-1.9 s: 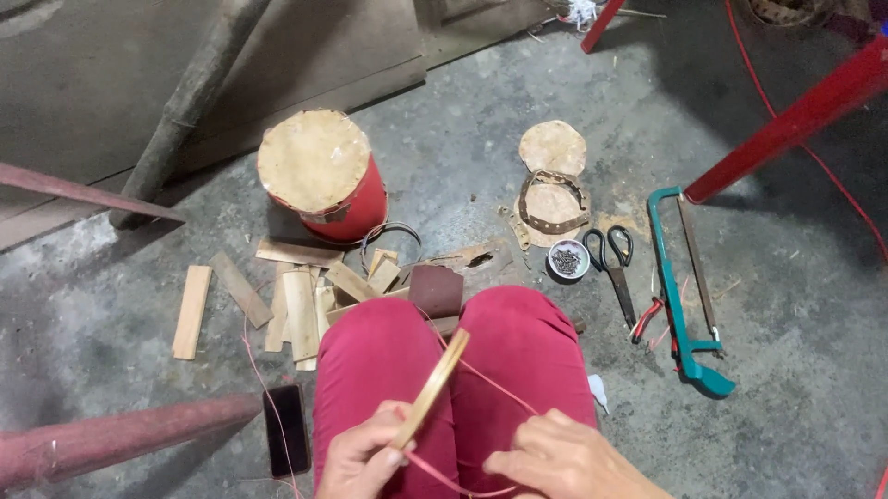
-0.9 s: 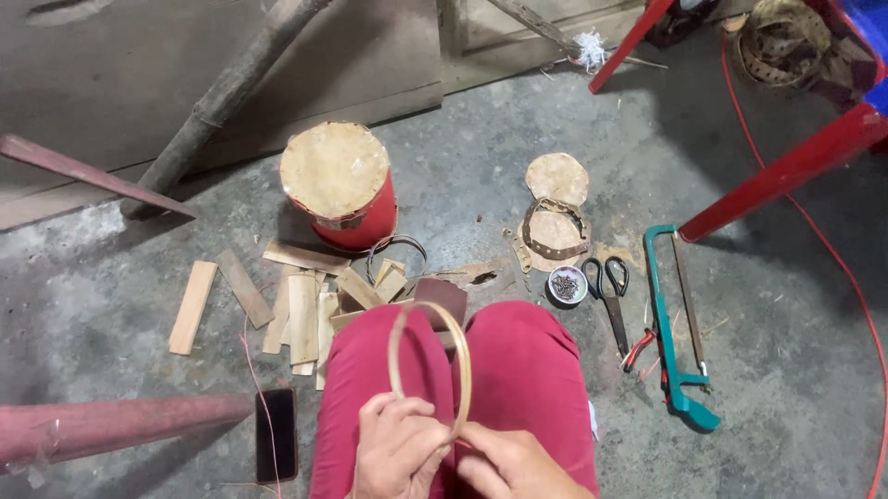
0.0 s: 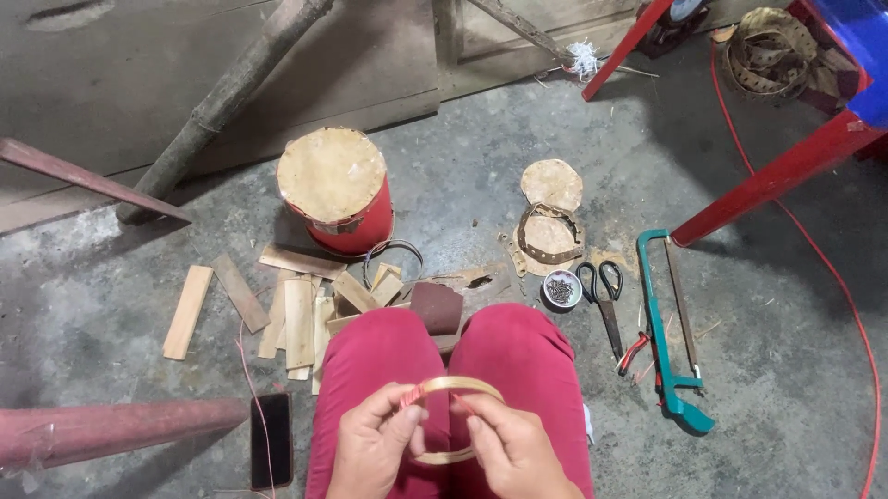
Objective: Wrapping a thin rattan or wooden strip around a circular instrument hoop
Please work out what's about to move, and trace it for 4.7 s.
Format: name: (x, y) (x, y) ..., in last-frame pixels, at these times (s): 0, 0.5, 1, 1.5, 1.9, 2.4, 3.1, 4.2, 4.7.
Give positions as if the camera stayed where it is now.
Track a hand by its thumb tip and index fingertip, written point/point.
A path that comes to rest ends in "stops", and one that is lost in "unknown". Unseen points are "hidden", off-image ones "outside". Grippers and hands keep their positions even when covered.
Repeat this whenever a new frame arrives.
bamboo hoop: (452, 420) (460, 430) (446, 445) (453, 450) (440, 426) (454, 452) (460, 448) (501, 399) (490, 396)
thin red binding strip: (415, 396) (507, 397) (449, 402) (448, 420) (473, 388) (416, 416) (476, 396) (583, 400) (495, 350)
left hand: (418, 413)/(428, 401) (448, 444)/(430, 380) (430, 418)/(407, 354) (448, 438)/(439, 370) (427, 413)/(423, 360) (430, 428)/(434, 411) (436, 417)/(451, 398) (483, 473)/(497, 466) (467, 459)/(484, 452)
right hand: (476, 428)/(456, 408) (504, 447)/(493, 440) (473, 451)/(474, 455) (477, 435)/(457, 392) (488, 413)/(490, 410) (492, 426)/(460, 431) (498, 395)/(485, 396) (505, 342)/(496, 331) (506, 342)/(496, 327)

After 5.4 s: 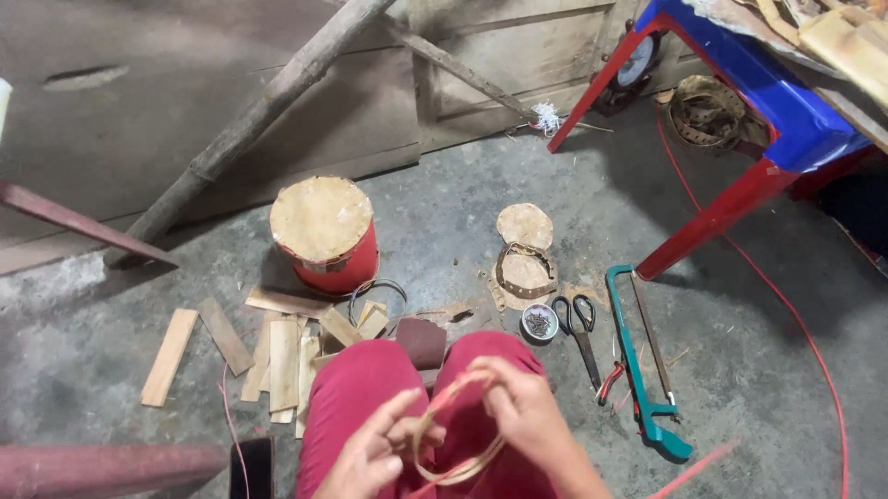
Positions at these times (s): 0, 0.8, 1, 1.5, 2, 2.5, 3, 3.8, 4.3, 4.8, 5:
bamboo hoop: (461, 428) (443, 426) (440, 408) (457, 414) (460, 436) (460, 420) (424, 382) (451, 418) (448, 451) (375, 428) (380, 409)
thin red binding strip: (465, 381) (478, 392) (485, 400) (454, 380) (453, 420) (498, 397) (470, 430) (483, 381) (458, 428) (478, 460) (481, 454)
left hand: (399, 459)/(417, 393) (409, 407)/(425, 385) (393, 377)/(415, 356) (428, 389)/(436, 379) (463, 436)/(467, 410) (444, 410)/(452, 385) (382, 375)/(382, 351) (447, 452)/(459, 439) (433, 451)/(444, 410) (333, 391)/(354, 373) (329, 386)/(346, 363)
right hand: (489, 388)/(464, 370) (479, 394)/(487, 396) (502, 388)/(495, 391) (456, 442)/(463, 433) (481, 422)/(468, 418) (496, 414)/(473, 376) (519, 421)/(488, 409) (500, 400)/(486, 362) (491, 421)/(471, 396) (539, 462)/(536, 432) (532, 491)/(527, 491)

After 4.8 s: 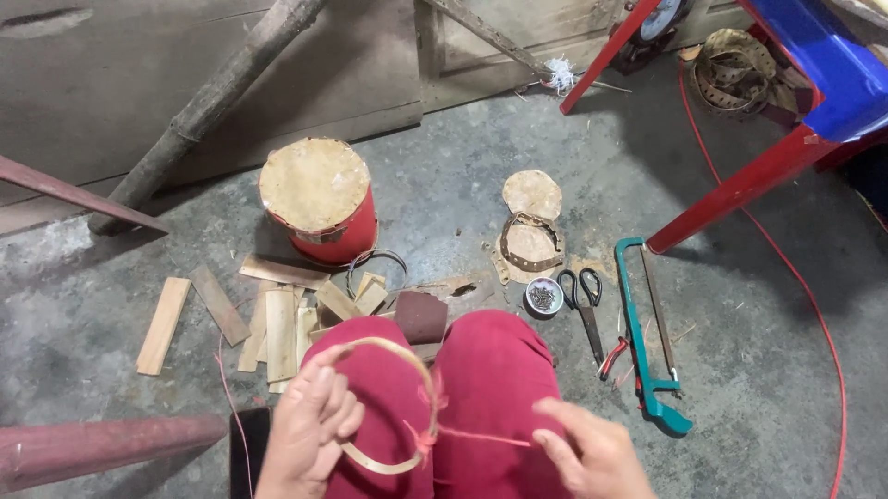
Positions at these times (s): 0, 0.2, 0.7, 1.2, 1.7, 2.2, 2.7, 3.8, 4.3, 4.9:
bamboo hoop: (372, 405) (377, 386) (349, 418) (377, 412) (385, 370) (440, 367) (445, 367) (438, 386) (433, 390) (440, 379)
thin red binding strip: (479, 437) (481, 430) (636, 339) (405, 321) (408, 442) (480, 334) (499, 365) (492, 480) (492, 462) (476, 456)
left hand: (327, 367)/(349, 348) (323, 362)/(340, 338) (308, 370)/(328, 371) (349, 356)/(375, 343) (398, 415)/(413, 403) (433, 415)/(441, 416) (439, 418)/(445, 416) (469, 434)/(461, 445) (462, 426)/(463, 379) (447, 433)/(437, 402)
right hand: (541, 439)/(539, 409) (533, 467)/(528, 466) (658, 376)/(646, 378) (411, 422)/(382, 411) (398, 435)/(379, 417) (442, 394)/(439, 401) (500, 392)/(493, 405) (462, 428)/(454, 422) (491, 397)/(487, 408) (471, 392)/(478, 410)

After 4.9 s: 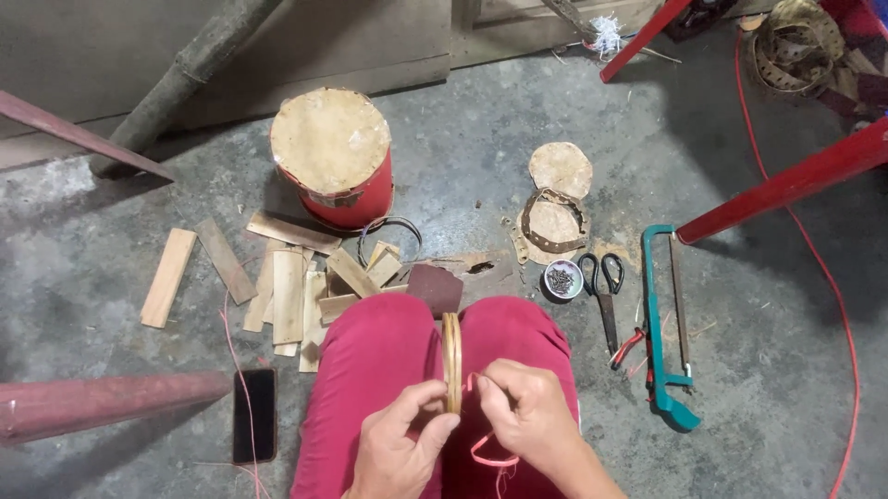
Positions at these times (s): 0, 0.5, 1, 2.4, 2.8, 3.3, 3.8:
bamboo hoop: (451, 367) (450, 379) (453, 380) (446, 384) (456, 368) (466, 369) (468, 372)
thin red binding strip: (483, 452) (484, 429) (488, 429) (475, 464) (489, 452) (533, 475) (536, 498)
left hand: (454, 424)/(445, 391) (424, 400)/(429, 383) (447, 406)/(438, 360) (441, 408)/(443, 381) (460, 414)/(459, 409) (470, 425)/(465, 411) (479, 428)/(467, 401)
right hand: (483, 385)/(489, 404) (468, 372)/(457, 384) (449, 373)/(450, 393) (445, 395)/(461, 418) (455, 347)/(453, 377) (484, 394)/(469, 395) (491, 407)/(476, 397)

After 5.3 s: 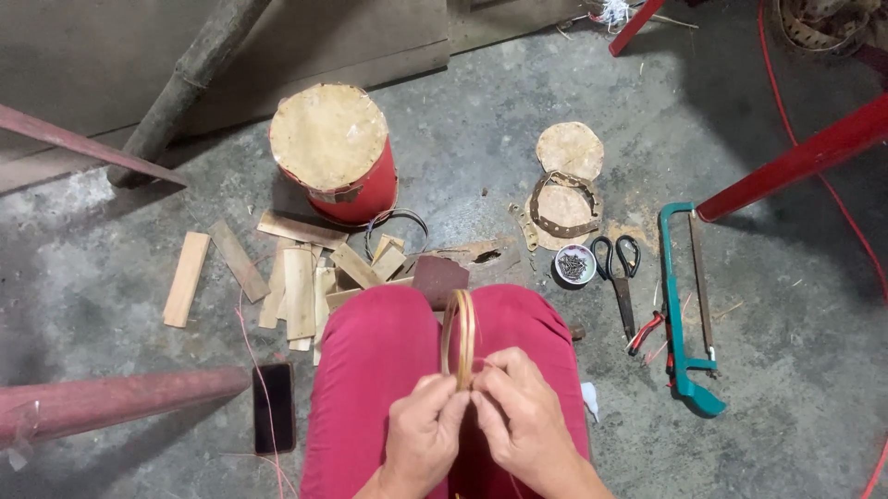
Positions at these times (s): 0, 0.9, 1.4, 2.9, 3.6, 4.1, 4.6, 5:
bamboo hoop: (459, 347) (467, 336) (465, 346) (455, 339) (431, 312) (436, 324) (457, 331) (460, 336)
thin red binding strip: (483, 363) (511, 346) (482, 420) (517, 448) (469, 388) (425, 414) (464, 381) (473, 397)
left hand: (461, 400)/(467, 379) (477, 384)/(477, 365) (456, 383)/(464, 413) (473, 394)/(473, 394) (447, 366)/(456, 360) (421, 344)/(429, 343) (450, 375)/(463, 373) (465, 381)/(467, 380)
right hand: (478, 397)/(474, 392) (494, 385)/(494, 382) (498, 384)/(489, 350) (492, 393)/(501, 411) (581, 298)/(561, 284) (481, 389)/(459, 342) (494, 452)/(499, 472) (487, 460)/(494, 479)

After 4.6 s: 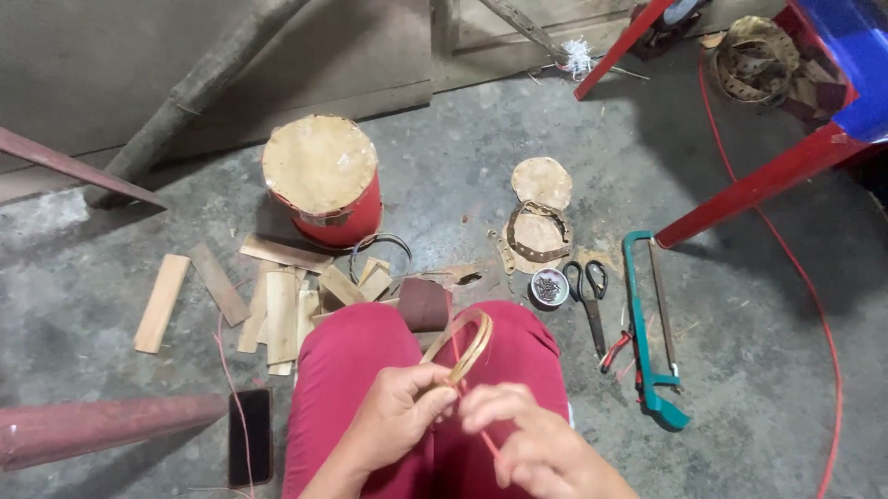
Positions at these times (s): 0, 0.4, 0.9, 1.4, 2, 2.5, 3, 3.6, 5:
bamboo hoop: (457, 353) (462, 358) (453, 366) (447, 374) (466, 427) (477, 423) (453, 384) (459, 379) (461, 427)
thin red binding strip: (469, 402) (476, 417) (410, 346) (402, 356) (420, 402) (437, 425) (438, 387) (430, 375) (393, 387)
left hand: (450, 397)/(463, 395) (466, 402)/(468, 402) (483, 423)/(474, 429) (444, 416)/(428, 441) (432, 440)/(422, 479) (445, 463)/(433, 471) (457, 450)/(474, 440) (480, 427)/(478, 423) (445, 450)/outside
right hand: (508, 469)/(509, 490) (497, 478)/outside (471, 347)/(473, 376) (860, 86)/(826, 24) (437, 425)/(439, 434) (468, 443)/(453, 432) (510, 496)/outside (531, 465)/(522, 488) (455, 445)/(443, 407)

